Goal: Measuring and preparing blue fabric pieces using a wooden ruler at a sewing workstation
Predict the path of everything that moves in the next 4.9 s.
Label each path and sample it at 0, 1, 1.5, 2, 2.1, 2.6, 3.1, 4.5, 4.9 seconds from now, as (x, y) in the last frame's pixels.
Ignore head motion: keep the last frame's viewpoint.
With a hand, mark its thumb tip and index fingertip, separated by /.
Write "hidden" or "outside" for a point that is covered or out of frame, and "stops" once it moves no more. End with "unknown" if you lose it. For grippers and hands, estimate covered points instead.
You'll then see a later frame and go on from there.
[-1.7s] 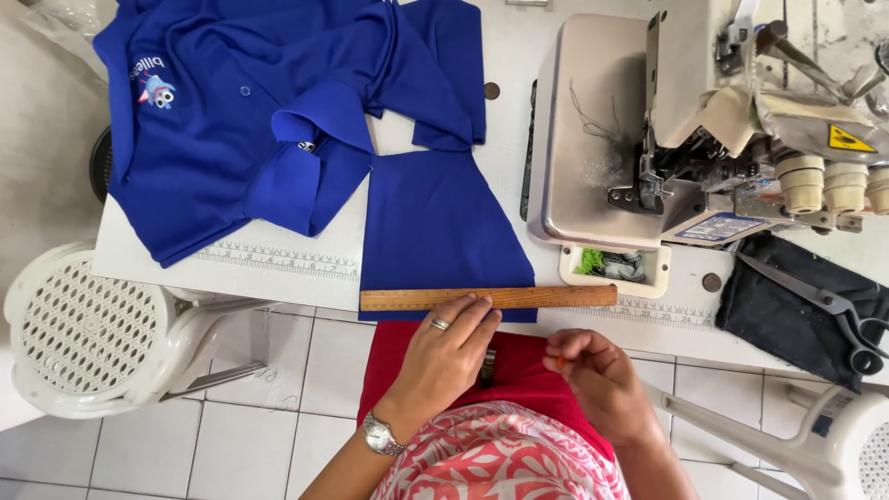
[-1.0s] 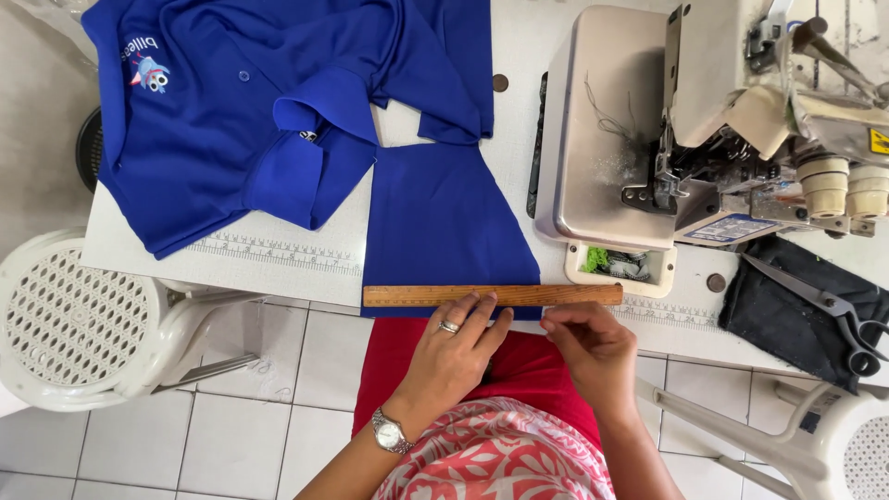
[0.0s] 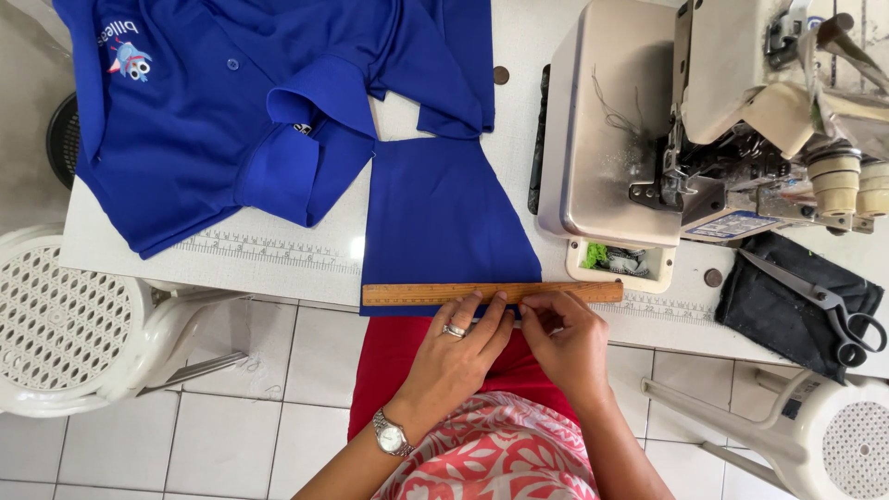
wooden ruler: (492, 293) (492, 292) (494, 291) (495, 292) (494, 293) (507, 292) (507, 292) hidden (835, 290)
orange tailor's chalk: (522, 308) (533, 320) (663, 316) (788, 312) (815, 308) (787, 290) stops
blue fabric sleeve piece: (456, 67) (456, 67) (456, 67) (456, 67) (456, 67) (456, 67) (460, 41) (351, 385) (449, 450)
left hand: (491, 335)/(509, 314) (494, 334)/(511, 316) (495, 335)/(511, 316) (505, 316)/(508, 294) (507, 304)/(507, 283) (460, 185)/(464, 174) (441, 84)/(464, 70) (337, 328)/(353, 310) (440, 399)/(431, 396)
right hand: (528, 311)/(524, 305) (538, 322)/(537, 320) (535, 356)/(528, 360) (801, 315)/(797, 305) (826, 311)/(818, 300) (799, 293)/(797, 286) (712, 297)/(710, 287) unknown

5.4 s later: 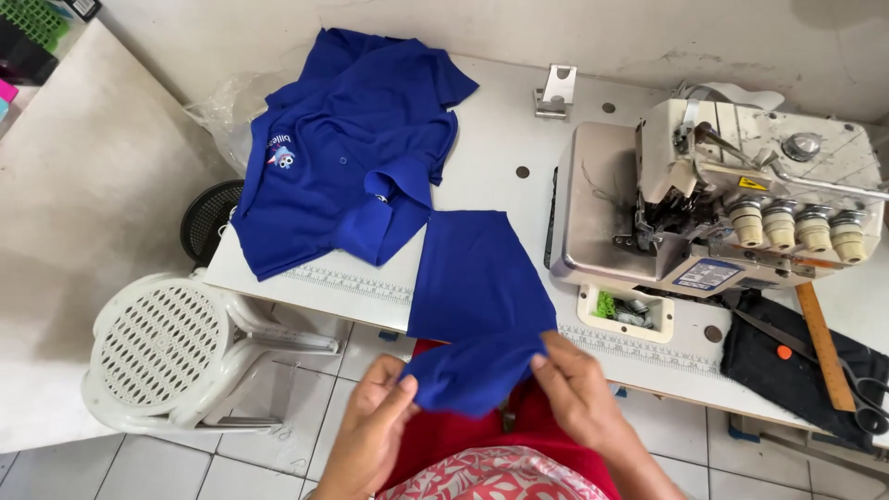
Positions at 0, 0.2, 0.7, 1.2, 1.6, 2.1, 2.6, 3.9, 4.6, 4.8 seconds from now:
blue fabric sleeve piece: (472, 375) (472, 330) (486, 305) (483, 315) (476, 305) (472, 304) (486, 331) (479, 301) (487, 305) (495, 307)
left hand: (411, 378)/(404, 386) (383, 364)/(375, 368) (394, 233)/(388, 226) (420, 397)/(417, 393) (424, 286)/(425, 277) (432, 263)/(428, 261) (452, 360)/(448, 347) (444, 276)/(446, 260) (459, 282)/(463, 278) (473, 311)/(477, 296)
right hand: (537, 357)/(541, 370) (566, 326)/(544, 309) (588, 248)/(594, 245) (548, 405)/(561, 398) (519, 322)/(516, 306) (492, 260)/(486, 247) (530, 363)/(531, 361) (518, 284)/(512, 268) (519, 285)/(515, 258) (524, 303)/(511, 269)

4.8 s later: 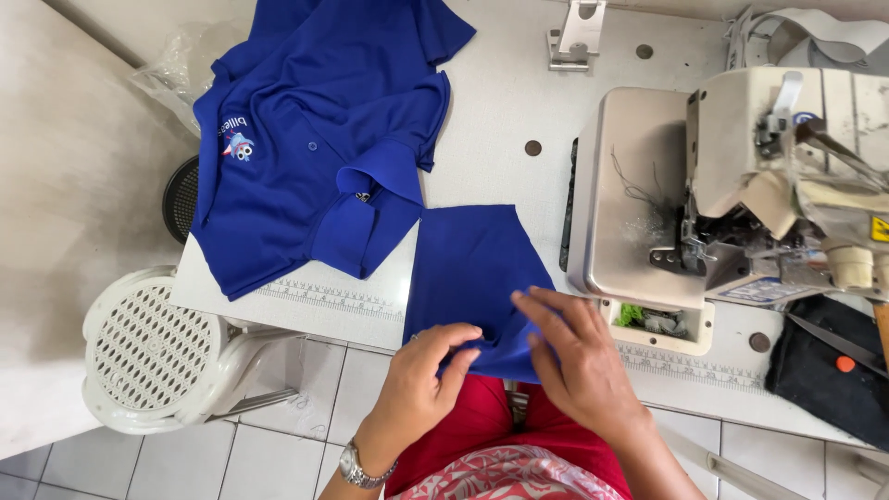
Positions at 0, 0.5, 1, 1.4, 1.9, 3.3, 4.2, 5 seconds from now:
blue fabric sleeve piece: (472, 271) (472, 271) (507, 318) (517, 474) outside outside outside (545, 456)
blue fabric sleeve piece: (500, 354) (485, 426) (584, 463) (626, 413) (506, 423) (472, 448) (654, 465) hidden
left hand: (473, 352)/(478, 333) (441, 283)/(438, 273) (444, 243)/(436, 241) (467, 428)/(458, 411) outside (572, 498)/(572, 482) (520, 495)/(506, 476) (453, 456)/(446, 441)
right hand: (535, 338)/(519, 297) (544, 450)/(534, 436) (637, 466)/(628, 457) (683, 414)/(676, 407) (576, 439)/(567, 428) outside/(586, 494) (820, 491)/(813, 458) (635, 320)/(626, 299)

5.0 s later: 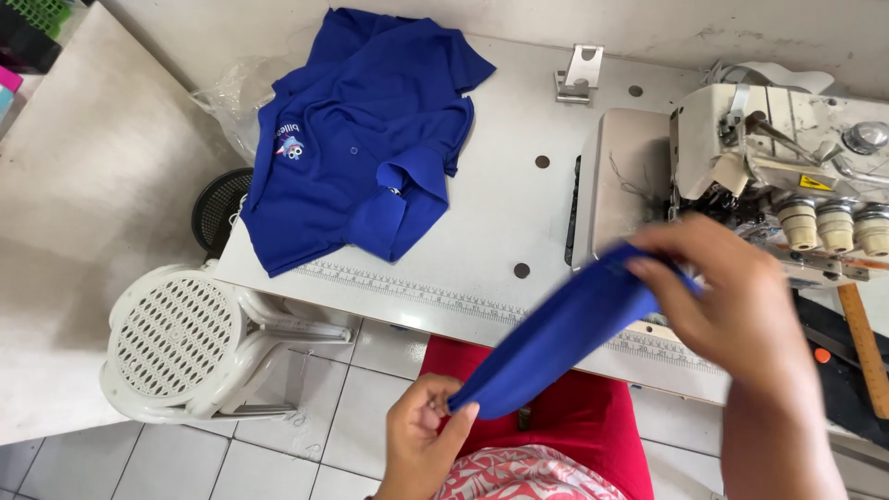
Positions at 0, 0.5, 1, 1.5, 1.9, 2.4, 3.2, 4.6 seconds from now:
wooden ruler: (865, 347) (865, 347) (865, 347) (865, 347) (865, 347) (869, 347) (886, 335) (829, 389)
blue fabric sleeve piece: (563, 333) (492, 309) (490, 304) (503, 269) (521, 273) (542, 269) (540, 259) (528, 287)
left hand: (472, 402)/(465, 390) (434, 361)/(423, 357) (474, 283)/(472, 268) (476, 271)/(473, 251) (473, 267)/(470, 247) (523, 291)/(511, 251) (518, 299)/(509, 252) (520, 328)/(524, 281)
right hand: (631, 263)/(624, 248) (463, 233)/(462, 232) (458, 236)/(452, 220) (483, 278)/(482, 258) (601, 384)/(604, 360) (886, 395)/outside (888, 376)/outside (883, 458)/(867, 441)

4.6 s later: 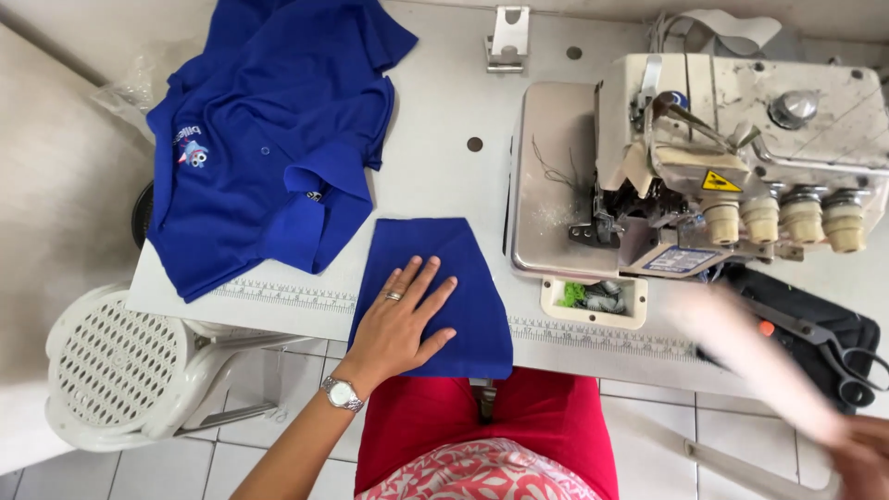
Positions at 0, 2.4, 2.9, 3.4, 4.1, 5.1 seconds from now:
wooden ruler: (767, 364) hidden hidden (597, 401) (500, 289) (499, 283)
blue fabric sleeve piece: (442, 299) (435, 284) (435, 284) (435, 284) (428, 312) (435, 305)
left hand: (453, 331)/(453, 280) outside outside outside (422, 288)/(421, 266) (436, 292)/(430, 260)

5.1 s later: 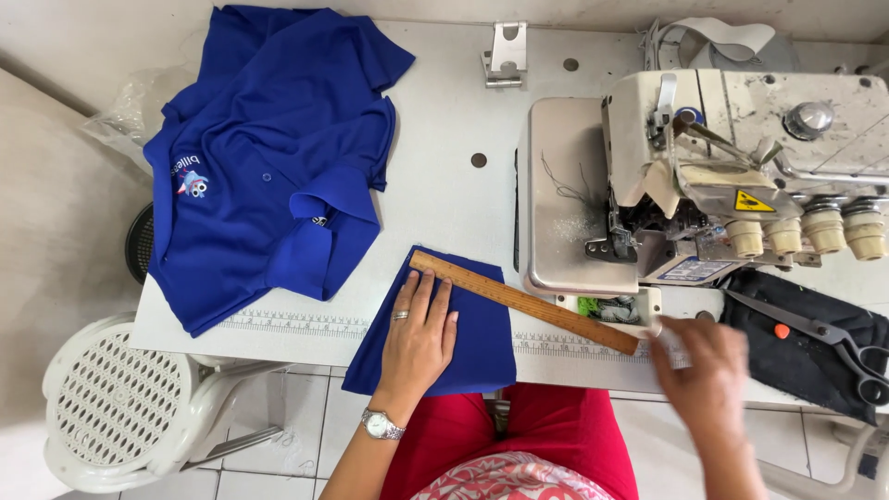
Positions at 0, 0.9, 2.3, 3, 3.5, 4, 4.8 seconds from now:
wooden ruler: (525, 303) (509, 299) (514, 297) (480, 308) (459, 305) (468, 311) (492, 284)
blue fabric sleeve piece: (456, 326) (459, 329) (453, 339) (433, 330) (423, 335) (424, 335) (434, 316)
left hand: (456, 312)/(448, 280) (458, 316)/(450, 277) (457, 312)/(455, 277) (429, 328)/(425, 293) (425, 330)/(422, 295) (424, 331)/(422, 297) (433, 289)/(424, 249)
right hand: (652, 337)/(662, 320) (601, 344)/(599, 320) (762, 340)/(775, 325) (485, 318)/(475, 314) (454, 281)/(448, 292) (473, 279)/(456, 279) (572, 343)/(585, 315)

